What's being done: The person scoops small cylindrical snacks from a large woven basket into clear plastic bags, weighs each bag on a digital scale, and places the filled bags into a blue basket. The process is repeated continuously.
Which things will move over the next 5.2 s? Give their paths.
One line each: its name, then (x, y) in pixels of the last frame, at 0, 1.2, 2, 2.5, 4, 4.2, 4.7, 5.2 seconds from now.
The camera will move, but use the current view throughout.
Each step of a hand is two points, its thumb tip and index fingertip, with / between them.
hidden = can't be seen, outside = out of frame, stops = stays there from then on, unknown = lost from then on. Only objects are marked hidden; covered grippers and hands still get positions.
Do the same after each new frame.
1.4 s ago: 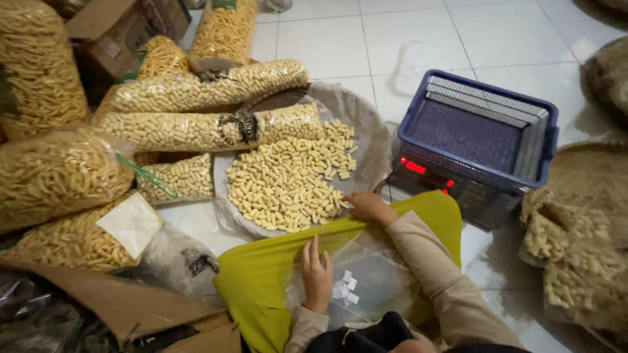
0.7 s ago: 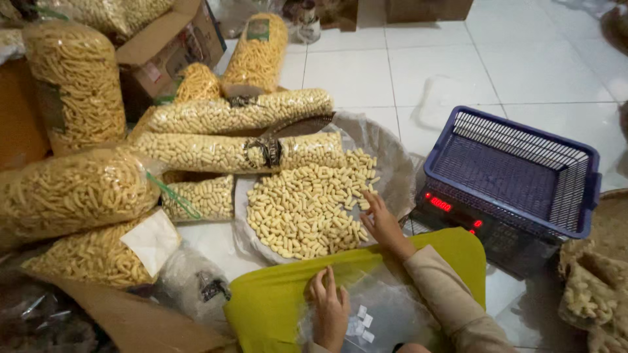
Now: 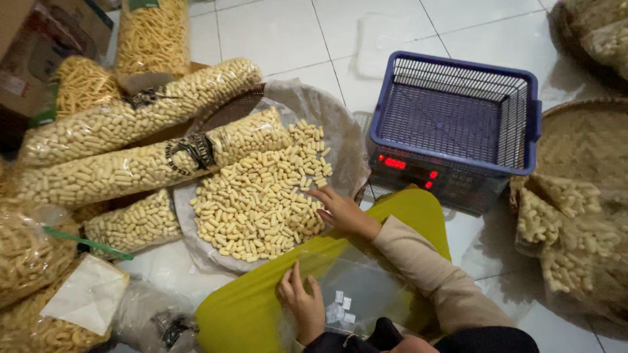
left hand: (311, 279)/(297, 263) (316, 263)/(305, 265) (308, 263)/(297, 258) (307, 267)/(296, 252) stops
right hand: (319, 213)/(308, 192) (318, 218)/(307, 206) (318, 217)/(306, 203) (325, 233)/(323, 222) (325, 230)/(322, 220) stops

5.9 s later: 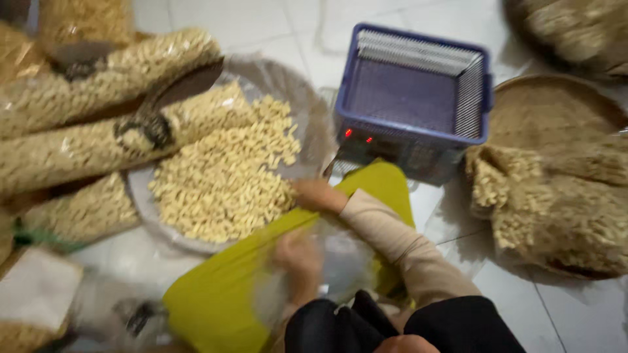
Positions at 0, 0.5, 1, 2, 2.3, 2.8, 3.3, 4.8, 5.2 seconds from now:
small clear plastic bag: hidden (293, 277) (293, 274) (293, 273) (289, 277) (287, 279) (291, 277) (279, 202) (280, 198)
left hand: (305, 233)/(297, 231) (369, 255)/(361, 238) (347, 245)/(343, 237) (363, 259)/(344, 241) (357, 260)/(353, 246) (364, 267)/(360, 255) (364, 266)/(355, 251) (270, 205)/(270, 198) (273, 204)/(273, 199)
right hand: (298, 197)/(294, 193) (300, 195)/(297, 188) (307, 203)/(303, 193) (299, 203)/(299, 194) (299, 202)/(296, 196) (324, 141)/(328, 127) (297, 180)/(292, 174) (278, 203)/(277, 193) (282, 206)/(278, 194)

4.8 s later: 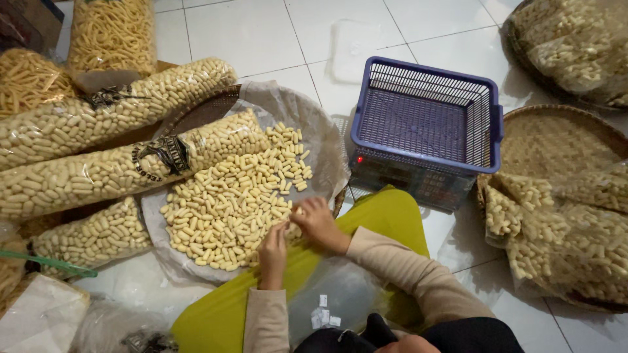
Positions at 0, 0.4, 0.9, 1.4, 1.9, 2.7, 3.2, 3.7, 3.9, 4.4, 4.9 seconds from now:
small clear plastic bag: (292, 226) (294, 222) (290, 223) (286, 210) (284, 215) (282, 214) (278, 209) (271, 208) (276, 211) (283, 216) (280, 221)
left hand: (284, 229)/(284, 222) (287, 228)/(287, 223) (283, 227)/(283, 220) (295, 234)/(295, 227) (293, 229)/(290, 222) (291, 229)/(290, 224) (286, 226)/(280, 209) (281, 229)/(279, 209) (282, 231)/(282, 208) (295, 231)/(302, 222) (319, 237)/(325, 230)
right hand: (292, 227)/(291, 217) (296, 229)/(292, 218) (292, 217)/(289, 205) (297, 221)/(298, 218) (293, 225)/(300, 222) (292, 227)/(298, 225) (293, 238)/(299, 234) (290, 239)/(297, 236) (293, 252)/(288, 248) (283, 246)/(267, 229) (267, 233)/(254, 218)

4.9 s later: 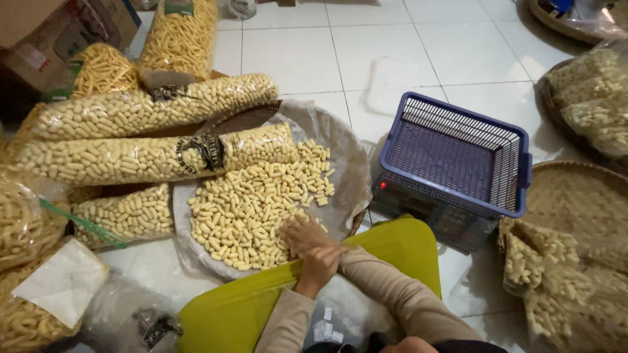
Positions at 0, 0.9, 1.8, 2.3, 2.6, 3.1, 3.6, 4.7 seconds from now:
small clear plastic bag: (302, 233) (306, 231) (305, 234) (228, 225) (212, 230) (219, 225) (220, 223) (233, 224)
loose pale yellow cylindrical snacks: (253, 210) (253, 210) (253, 210) (253, 210) (253, 210) (258, 204) (262, 199) (264, 202)
left hand: (339, 254)/(346, 248) (338, 252)/(345, 245) (339, 252)/(342, 249) (226, 246)/(232, 232) (211, 250)/(214, 242) (232, 242)/(236, 232) (236, 238)/(241, 228) (240, 240)/(241, 233)
right hand: (286, 244)/(276, 227) (294, 241)/(283, 228) (292, 242)/(282, 225) (292, 265)/(273, 246) (321, 200)/(326, 176) (299, 251)/(293, 235) (298, 231)/(294, 209) (306, 179)/(319, 160)

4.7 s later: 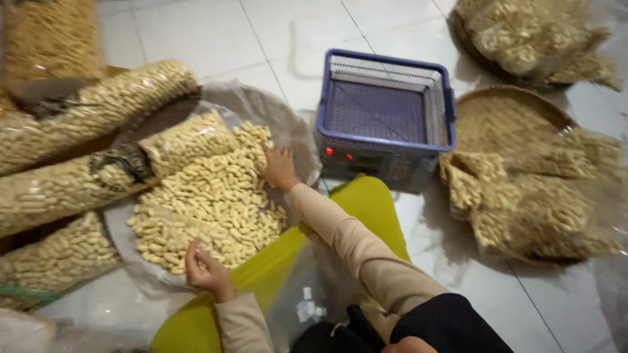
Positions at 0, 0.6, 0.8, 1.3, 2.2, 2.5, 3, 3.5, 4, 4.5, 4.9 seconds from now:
small clear plastic bag: (182, 233) (181, 227) (191, 229) (221, 229) (176, 241) (174, 234) (187, 238) (192, 241) (229, 226) (217, 234) (235, 213)
loose pale yellow cylindrical snacks: (211, 201) (210, 201) (210, 210) (206, 225) (202, 218) (203, 207) (213, 212) (207, 221) (204, 221) (207, 213) (199, 219)
left hand: (194, 249)/(193, 240) (192, 252)/(189, 243) (196, 251)/(193, 243) (207, 230)/(206, 220) (158, 240)/(163, 229) (163, 232)/(165, 223) (197, 217)/(198, 211) (227, 224)/(222, 210) (208, 232)/(210, 227) (198, 234)/(197, 223) (232, 226)/(209, 204)
right hand: (254, 163)/(262, 139) (239, 149)/(244, 131) (239, 199)/(234, 175) (249, 227)/(238, 208) (176, 200)/(165, 168) (196, 206)/(183, 200) (240, 210)/(234, 190) (228, 229)/(225, 208) (279, 166)/(285, 145) (257, 232)/(241, 213) (252, 208)/(246, 190)

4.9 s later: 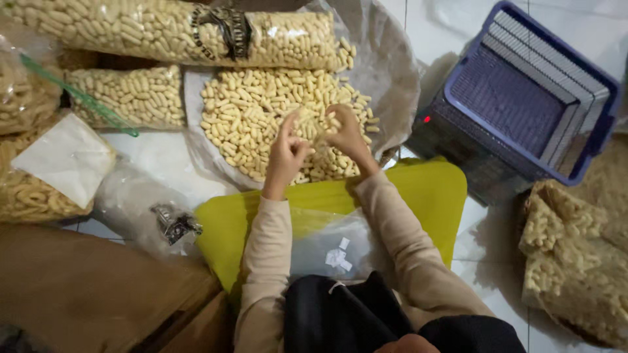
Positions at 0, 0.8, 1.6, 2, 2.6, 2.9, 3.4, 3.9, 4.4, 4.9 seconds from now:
small clear plastic bag: (310, 129) (300, 111) (304, 121) (301, 113) (276, 105) (284, 101) (285, 109) (265, 105) (281, 108) (271, 116)
loose pale yellow cylindrical snacks: (283, 118) (276, 113) (270, 117) (264, 116) (273, 114) (273, 117) (265, 120) (283, 111) (272, 122) (274, 128)
left hand: (305, 141)/(295, 108) (287, 122)/(295, 118) (310, 147)/(306, 135) (304, 140)/(298, 131) (267, 125)/(262, 122) (279, 127)/(273, 121) (282, 131)/(277, 123) (264, 122)/(261, 118) (283, 130)/(276, 123) (292, 126)/(252, 105)
right hand: (323, 134)/(327, 112) (340, 120)/(349, 96) (334, 113)/(336, 98) (334, 100)/(334, 90) (298, 149)/(295, 129) (318, 108)/(316, 92) (304, 111)/(305, 97) (308, 174)/(300, 154) (316, 90)/(317, 87) (333, 101)/(339, 82)

